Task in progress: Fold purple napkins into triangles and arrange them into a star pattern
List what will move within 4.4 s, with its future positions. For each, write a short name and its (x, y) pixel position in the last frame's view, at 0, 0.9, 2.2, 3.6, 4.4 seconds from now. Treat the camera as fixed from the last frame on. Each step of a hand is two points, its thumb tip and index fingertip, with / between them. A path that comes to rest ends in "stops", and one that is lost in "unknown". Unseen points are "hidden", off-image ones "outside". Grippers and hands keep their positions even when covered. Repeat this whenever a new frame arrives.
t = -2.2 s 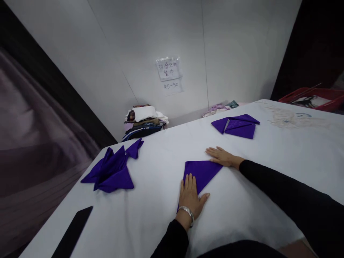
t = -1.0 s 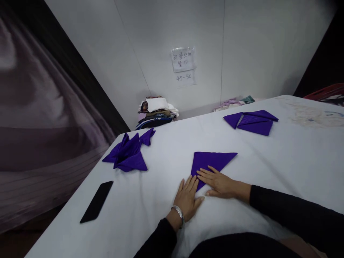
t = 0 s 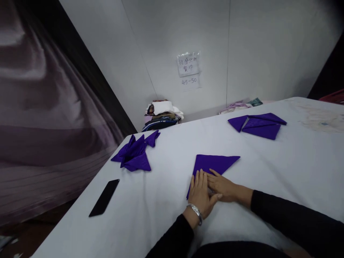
left hand: (217, 195)/(205, 173) (217, 193)/(203, 175) (202, 215)/(189, 192) (212, 174)/(202, 161) unknown
right hand: (207, 197)/(197, 179) (230, 160)/(225, 148) (202, 172)/(194, 162) (203, 160)/(196, 149) (219, 155)/(216, 146)

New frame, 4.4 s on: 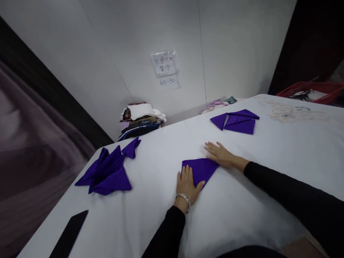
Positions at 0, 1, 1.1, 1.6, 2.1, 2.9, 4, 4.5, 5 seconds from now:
purple cloth napkin: (196, 173) (196, 177) (196, 177) (196, 179) (195, 179) (196, 174) (194, 181) (193, 188) (195, 177)
right hand: (208, 158)/(203, 149) (197, 181)/(188, 168) unknown

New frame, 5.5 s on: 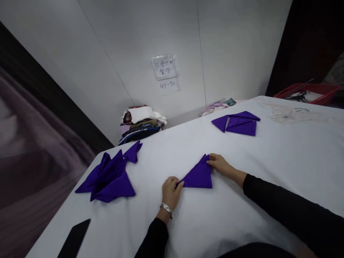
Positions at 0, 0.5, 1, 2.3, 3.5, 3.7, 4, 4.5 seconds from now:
left hand: (182, 182)/(182, 185) (181, 180)/(182, 184) (181, 180)/(182, 184) (178, 180)/(179, 185) (213, 187)/(201, 171) (214, 187)/(201, 171) (204, 187)/(197, 174) (178, 188)/(178, 183)
right hand: (206, 162)/(206, 161) (205, 158)/(201, 157) (205, 158)/(200, 152) (207, 157)/(204, 155) (206, 156)/(205, 156) (198, 166)/(194, 158) (198, 176)/(194, 165) (198, 176)/(194, 164)

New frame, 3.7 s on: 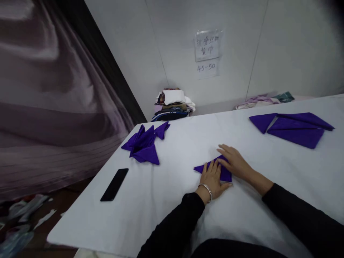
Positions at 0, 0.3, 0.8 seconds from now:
left hand: (233, 185)/(222, 164) (222, 180)/(217, 166) (195, 172)/(196, 168)
right hand: (221, 159)/(218, 150) (218, 168)/(215, 156) (217, 168)/(216, 155)

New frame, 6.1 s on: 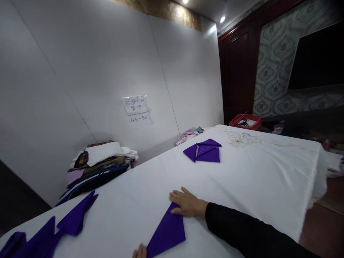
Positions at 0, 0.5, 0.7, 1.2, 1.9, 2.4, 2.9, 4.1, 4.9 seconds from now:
purple cloth napkin: (170, 231) (169, 229) (171, 230) (173, 227) (176, 230) (177, 235) (179, 236) stops
right hand: (172, 213)/(168, 198) (172, 213)/(168, 198) (172, 214)/(168, 198) (172, 213)/(167, 197) (175, 216)/(169, 197) (180, 204)/(176, 198) (180, 204)/(179, 207) (183, 200)/(181, 203) (183, 199)/(179, 195)

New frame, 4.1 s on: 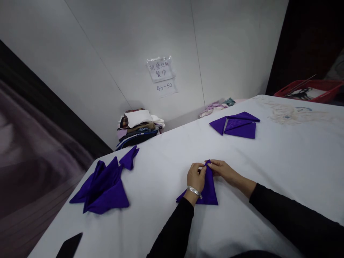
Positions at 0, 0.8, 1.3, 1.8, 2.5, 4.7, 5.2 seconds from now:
left hand: (204, 167)/(205, 167) (207, 167)/(207, 165) (205, 166)/(206, 166) (205, 171)/(206, 171) (183, 199)/(183, 193) unknown
right hand: (208, 165)/(205, 167) (208, 164)/(203, 160) (208, 165)/(204, 161) (210, 165)/(208, 164) (215, 165)/(213, 163) (214, 165)/(210, 165) (214, 165)/(210, 165)

